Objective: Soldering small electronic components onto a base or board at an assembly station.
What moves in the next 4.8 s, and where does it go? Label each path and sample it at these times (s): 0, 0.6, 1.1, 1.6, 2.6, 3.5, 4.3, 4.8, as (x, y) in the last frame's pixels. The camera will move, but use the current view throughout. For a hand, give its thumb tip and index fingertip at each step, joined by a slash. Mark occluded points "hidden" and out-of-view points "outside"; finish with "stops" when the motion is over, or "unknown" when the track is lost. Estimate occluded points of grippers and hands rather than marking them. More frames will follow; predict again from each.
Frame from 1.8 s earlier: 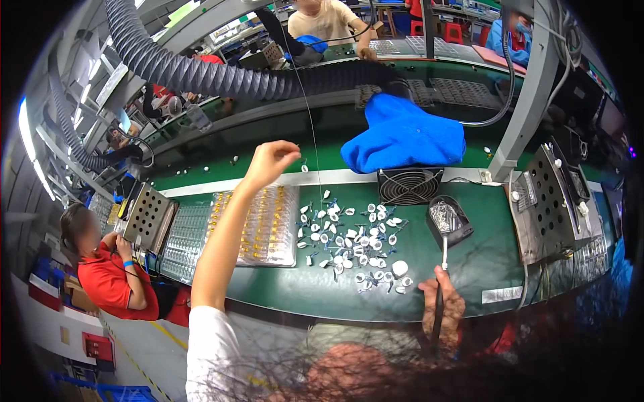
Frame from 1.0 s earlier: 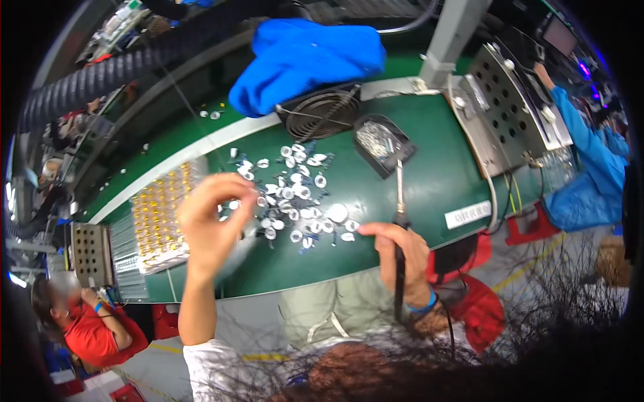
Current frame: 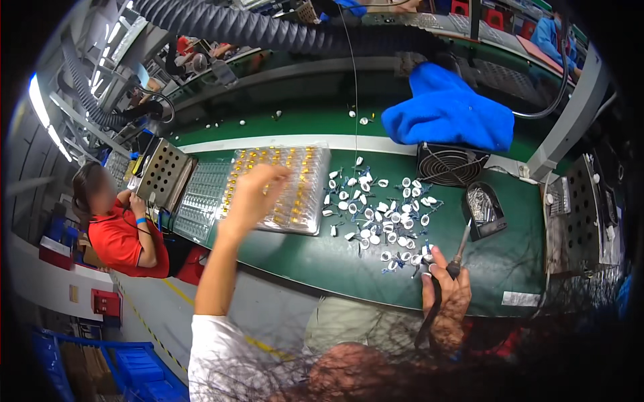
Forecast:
black-handled soldering iron: (451, 273) (457, 269) (457, 271) (460, 273) (460, 306) (439, 308) stops
small yellow button battery: hidden hidden hidden (274, 145) (425, 228) (426, 248) stops
left hand: (287, 186)/(290, 177) (268, 150)/(276, 142) (266, 149)/(275, 139) (271, 147)/(273, 142) (416, 233)/(421, 227) (418, 247)/(425, 245) (419, 249)/(427, 245) (419, 252)/(431, 242)
right hand: (426, 277)/(431, 269) (429, 274)/(440, 266) (429, 274)/(440, 267) (431, 276)/(443, 269) (444, 307)/(466, 281) (426, 303)/(444, 290) stops

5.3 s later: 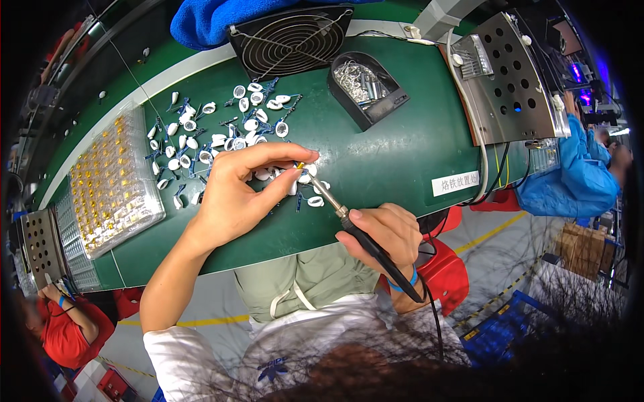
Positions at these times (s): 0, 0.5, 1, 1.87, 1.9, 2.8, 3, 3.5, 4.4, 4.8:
black-handled soldering iron: (356, 232) (357, 232) (356, 232) (394, 155) (390, 154) (380, 177) (384, 187) (370, 194) (358, 182) (362, 186)
white earbud shell with blue circuit: (307, 174) (306, 174) (307, 174) (310, 166) (307, 166) (170, 40) (170, 40) hidden hidden hidden
white earbud shell with blue circuit: hidden hidden hidden hidden hidden (138, 71) (121, 89) (303, 179) stops
small yellow button battery: (300, 165) (300, 165) (301, 165) hidden hidden (157, 51) (157, 51) hidden hidden hidden
small yellow button battery: hidden hidden hidden hidden hidden hidden hidden hidden (86, 170) (97, 163)
left hand: (294, 173)/(306, 154) (294, 173)/(306, 155) (293, 172)/(306, 154) (292, 177)/(305, 164) (286, 177)/(297, 164) (129, 76)/(127, 77) (111, 90)/(113, 89) (292, 170)/(290, 164) (88, 179)/(88, 168) (98, 172)/(98, 162)
right hand: (337, 231)/(352, 212) (337, 231)/(352, 211) (337, 231)/(350, 211) (382, 153)/(393, 122) (381, 152)/(392, 121) (356, 187)/(366, 161) (359, 193)/(372, 167) (342, 193)/(344, 186) (323, 195)/(330, 182) (327, 199)/(330, 182)

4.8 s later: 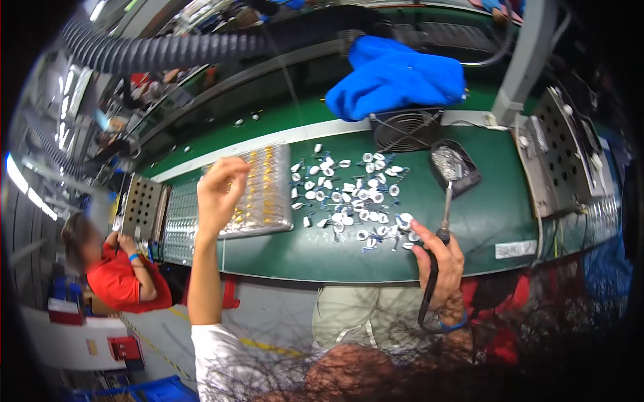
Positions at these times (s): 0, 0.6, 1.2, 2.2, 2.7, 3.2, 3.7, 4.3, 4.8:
black-handled soldering iron: (442, 240) (448, 277) (432, 275) (438, 277) (435, 276) (437, 276) (468, 221) (453, 233) (456, 234)
white earbud shell with blue circuit: (404, 221) (404, 221) (404, 221) (405, 224) (404, 225) (404, 226) (408, 222) (307, 102) (307, 102)
small yellow button battery: (248, 170) (397, 206) (404, 218) (400, 219) (400, 220) (400, 220) hidden hidden hidden
left hand: (246, 177)/(249, 170) (390, 209)/(394, 202) (395, 220)/(400, 215) (394, 223)/(404, 209) (393, 227)/(404, 210) (393, 226)/(403, 211) (395, 226)/(403, 217) (283, 110)/(276, 106) (280, 111)/(281, 106)
right hand: (416, 247)/(420, 232) (425, 278)/(446, 251) (415, 274)/(432, 257) (420, 277)/(439, 259) (417, 276)/(435, 259) (418, 276)/(437, 259) (458, 222)/(468, 196) (436, 239)/(440, 220) (439, 238)/(444, 220)

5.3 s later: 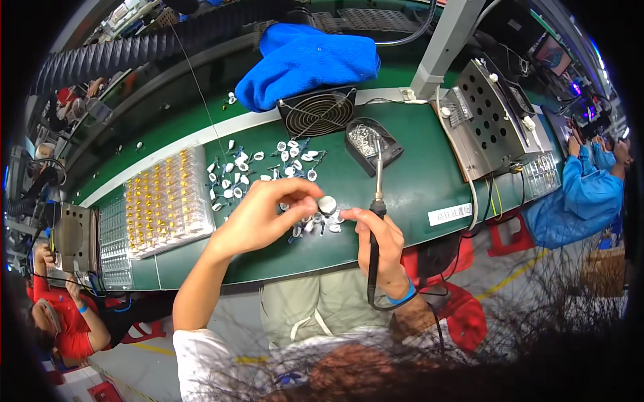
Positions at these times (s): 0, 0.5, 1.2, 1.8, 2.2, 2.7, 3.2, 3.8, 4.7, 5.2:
black-handled soldering iron: (376, 218) (357, 214) (366, 208) (376, 218) (391, 250) (369, 254) stops
white earbud shell with blue circuit: (315, 212) (326, 204) (327, 205) (327, 205) (327, 205) (327, 205) (327, 205) (328, 207) stops
small yellow button battery: hidden hidden (142, 177) (263, 174) (319, 191) (326, 204) (328, 204) (321, 204) stops
left hand: (310, 208)/(315, 193) (314, 203)/(317, 187) (139, 182)/(140, 177) (254, 184)/(256, 171) (310, 196)/(314, 190) (316, 209)/(320, 201) (317, 209)/(323, 202) (317, 210)/(326, 198) stops
right hand: (359, 219)/(355, 208) (345, 223)/(333, 208) (345, 226)/(344, 208) (350, 230)/(353, 209) (372, 259)/(385, 225) (352, 253)/(366, 236) (352, 255)/(365, 236) (356, 256)/(371, 237) (351, 258)/(365, 237) (351, 260)/(364, 239)

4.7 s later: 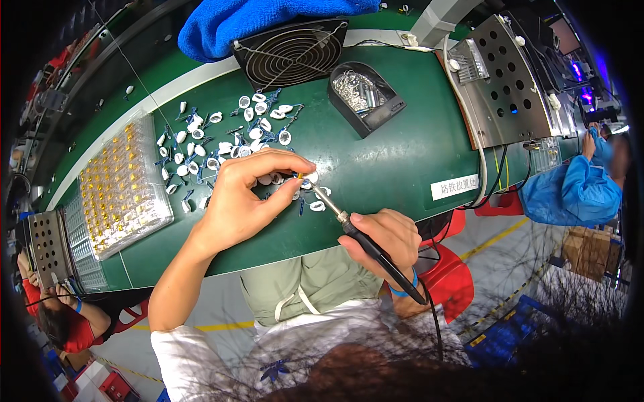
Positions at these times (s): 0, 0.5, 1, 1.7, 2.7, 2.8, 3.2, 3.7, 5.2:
black-handled soldering iron: (359, 236) (360, 237) (396, 190) (355, 190) (372, 194) (370, 195) (341, 191) (359, 183) (364, 233)
white earbud shell with blue circuit: (307, 182) (307, 183) (309, 177) (170, 65) hidden hidden hidden hidden hidden
white earbud shell with blue circuit: hidden hidden hidden hidden (292, 195) (300, 188) (306, 177) stops
left hand: (292, 184)/(306, 168) (293, 184)/(306, 168) (299, 187)/(306, 177) (153, 78)/(149, 78) (274, 187)/(281, 178) (285, 182)/(292, 171) (291, 172)/(299, 155) (99, 184)/(97, 175) (293, 178)/(294, 169)
right hand: (338, 239)/(355, 216) (338, 241)/(354, 218) (370, 193)/(387, 162) (334, 194)/(342, 166) (346, 198)/(352, 174) (344, 198)/(345, 179) (332, 196)/(314, 185) (328, 196)/(329, 180) (345, 233)/(361, 209)

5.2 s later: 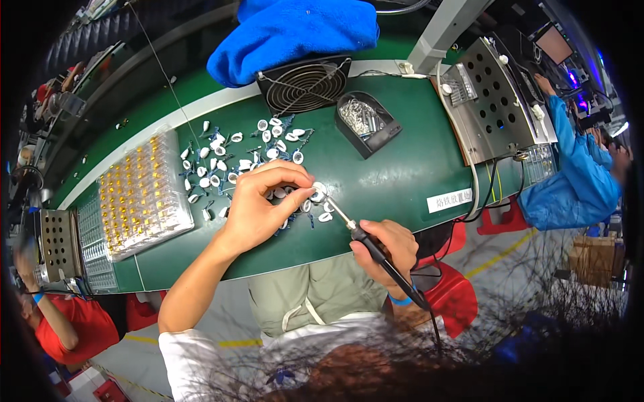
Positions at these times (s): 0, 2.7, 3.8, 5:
left hand: (304, 194)/(305, 186) (303, 202)/(311, 180) stops

